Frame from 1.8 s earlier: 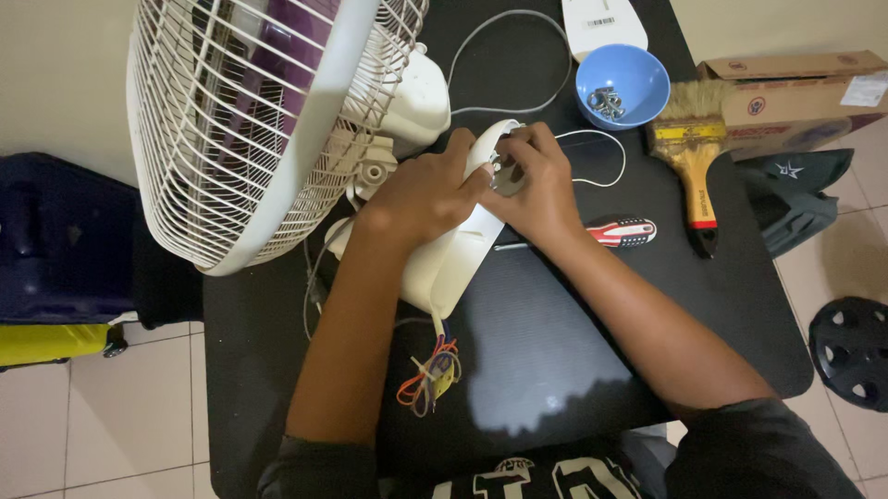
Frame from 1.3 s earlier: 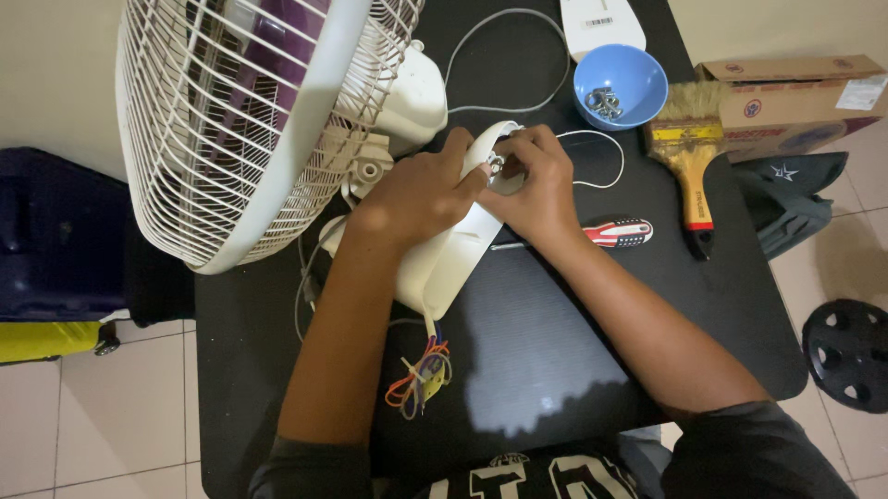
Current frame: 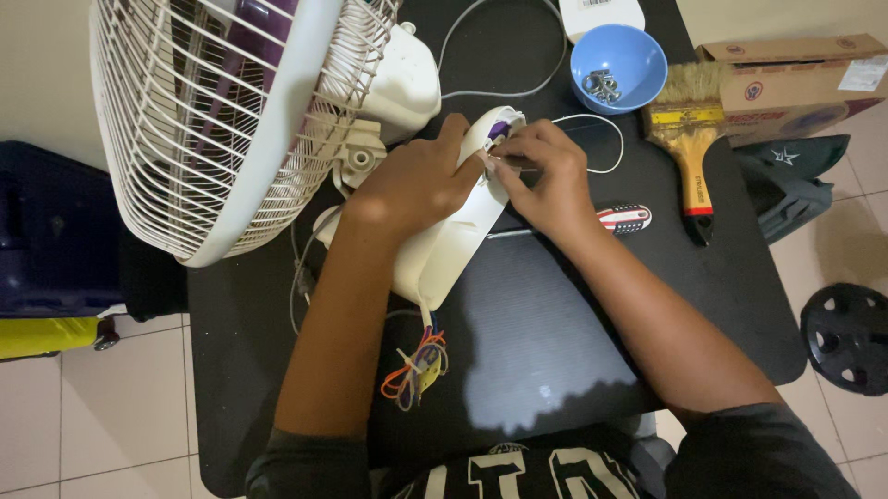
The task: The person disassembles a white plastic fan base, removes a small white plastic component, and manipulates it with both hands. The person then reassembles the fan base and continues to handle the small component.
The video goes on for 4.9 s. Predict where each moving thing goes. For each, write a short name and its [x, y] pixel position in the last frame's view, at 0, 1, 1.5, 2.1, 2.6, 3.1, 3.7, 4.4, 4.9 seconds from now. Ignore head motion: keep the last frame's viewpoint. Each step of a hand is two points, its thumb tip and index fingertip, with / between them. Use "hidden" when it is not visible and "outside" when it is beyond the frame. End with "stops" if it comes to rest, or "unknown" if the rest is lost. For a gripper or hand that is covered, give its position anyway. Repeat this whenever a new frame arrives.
small metal screw with washer: [488, 161] [490, 161] [614, 95] hidden hidden hidden hidden hidden hidden
right hand: [493, 162]/[498, 151] [498, 165]/[509, 158] [628, 97]/[634, 95] [481, 179]/[494, 136] [478, 165]/[495, 145] [482, 178]/[494, 145] [499, 172]/[500, 157] [498, 172]/[498, 157] [492, 168]/[496, 158]

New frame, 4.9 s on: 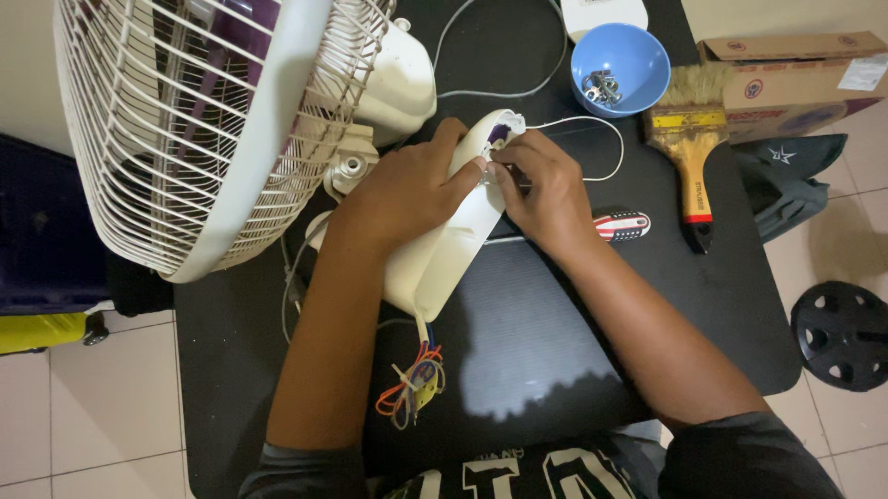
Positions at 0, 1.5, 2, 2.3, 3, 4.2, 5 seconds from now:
left hand: [478, 164]/[455, 148] [479, 170]/[462, 146] [483, 178]/[470, 147] [484, 195]/[472, 137] [488, 208]/[483, 150] [485, 196]/[489, 151] [496, 209]/[476, 138]
right hand: [493, 168]/[497, 158] [484, 180]/[496, 142] [506, 176]/[502, 141] [504, 173]/[509, 144] [504, 174]/[518, 155] [486, 185]/[504, 155] [543, 131]/[537, 105]

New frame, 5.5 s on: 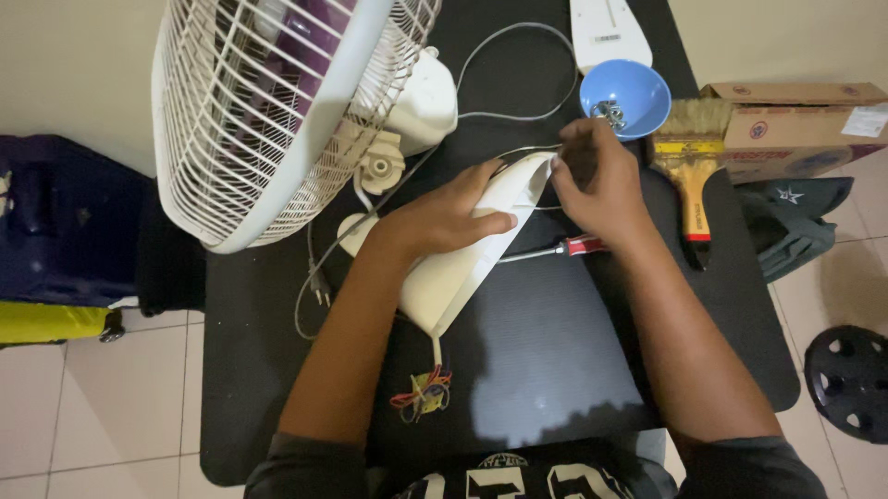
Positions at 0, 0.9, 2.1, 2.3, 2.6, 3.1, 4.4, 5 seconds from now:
left hand: [508, 225]/[497, 159] [505, 233]/[501, 164] [505, 234]/[499, 166] [504, 235]/[501, 165] [504, 233]/[501, 164] [506, 228]/[494, 157] [495, 168]/[497, 176] [503, 162]/[501, 181]
right hand: [557, 163]/[566, 138] [518, 217]/[563, 167] [517, 215]/[529, 142] [520, 207]/[548, 139] [530, 210]/[540, 187] [520, 209]/[531, 182] [527, 188]/[522, 194] [535, 184]/[533, 196]

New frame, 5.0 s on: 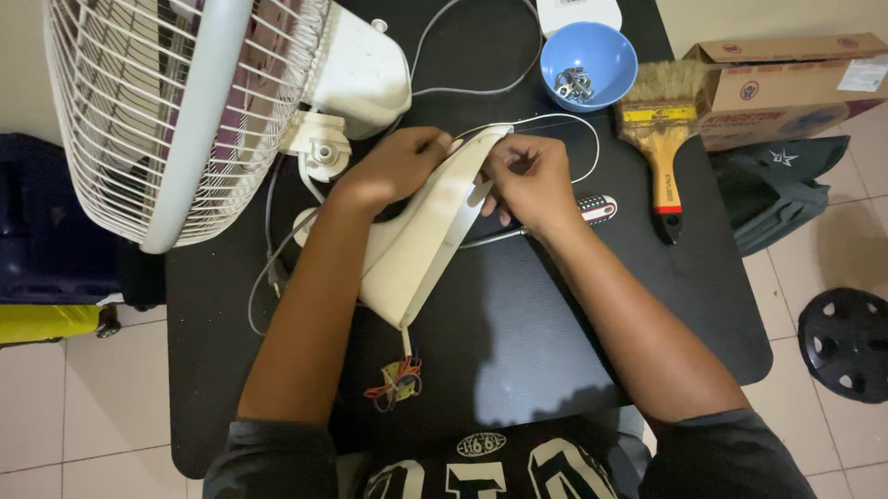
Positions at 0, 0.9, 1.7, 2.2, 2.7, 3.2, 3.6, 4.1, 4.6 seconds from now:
left hand: [452, 138]/[455, 158] [448, 193]/[461, 144] [445, 196]/[457, 157] [449, 198]/[467, 148] [455, 195]/[467, 151] [455, 191]/[466, 145] [459, 185]/[460, 143] [453, 171]/[446, 148] [443, 149]/[439, 139]
right hand: [484, 159]/[482, 171] [487, 150]/[489, 169] [474, 184]/[464, 159] [478, 175]/[466, 157] [470, 177]/[474, 144] [473, 171]/[467, 149] [467, 176]/[469, 148] [469, 174]/[470, 152] [468, 178]/[455, 158]

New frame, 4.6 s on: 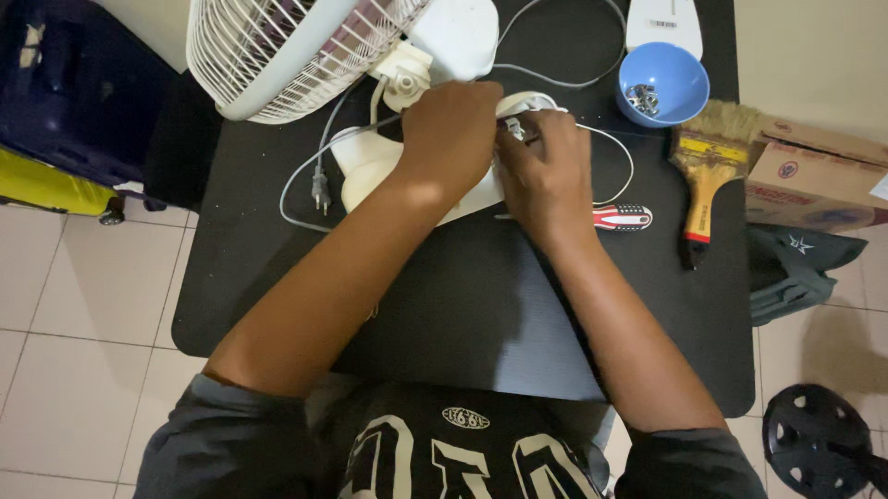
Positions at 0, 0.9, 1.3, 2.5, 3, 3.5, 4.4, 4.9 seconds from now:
white plastic fan base: [437, 187] [434, 185] [431, 187] [427, 187] [424, 185] stops
left hand: [485, 126]/[485, 115] [487, 164]/[478, 126] [490, 159]/[481, 126] [484, 139]/[475, 127] [478, 137]/[476, 130] [480, 141]/[473, 127] [471, 132]/[469, 129] [466, 130]/[468, 126]
right hand: [503, 157]/[498, 131] [494, 170]/[567, 85] [495, 170]/[545, 99] [488, 172]/[520, 133] [498, 169]/[517, 132] [486, 172]/[513, 133] [497, 168]/[507, 131] [493, 169]/[508, 129]

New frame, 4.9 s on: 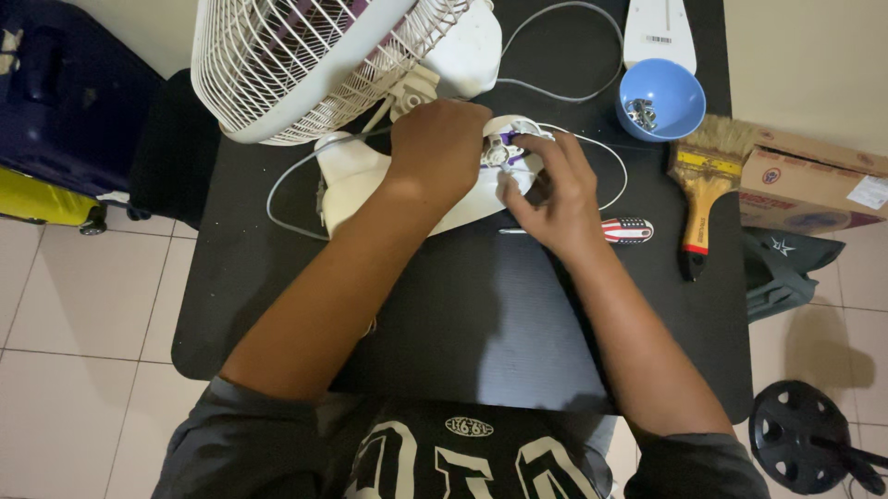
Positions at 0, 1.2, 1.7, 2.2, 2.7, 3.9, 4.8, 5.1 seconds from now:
white plastic fan base: [427, 191] [427, 192] [428, 195] [428, 196] [426, 198] [412, 207] [407, 199] [410, 198]
left hand: [474, 139]/[476, 136] [470, 142]/[476, 134] [473, 155]/[475, 141] [481, 158]/[480, 142] [483, 175]/[474, 144] [462, 184]/[466, 158] [466, 184]/[471, 152] [478, 177]/[471, 151]
right hand: [503, 179]/[519, 140] [503, 181]/[519, 143] [489, 188]/[519, 143] [502, 171]/[526, 158] [492, 187]/[525, 152] [491, 199]/[507, 166] [512, 181]/[512, 169] [511, 181]/[511, 167]

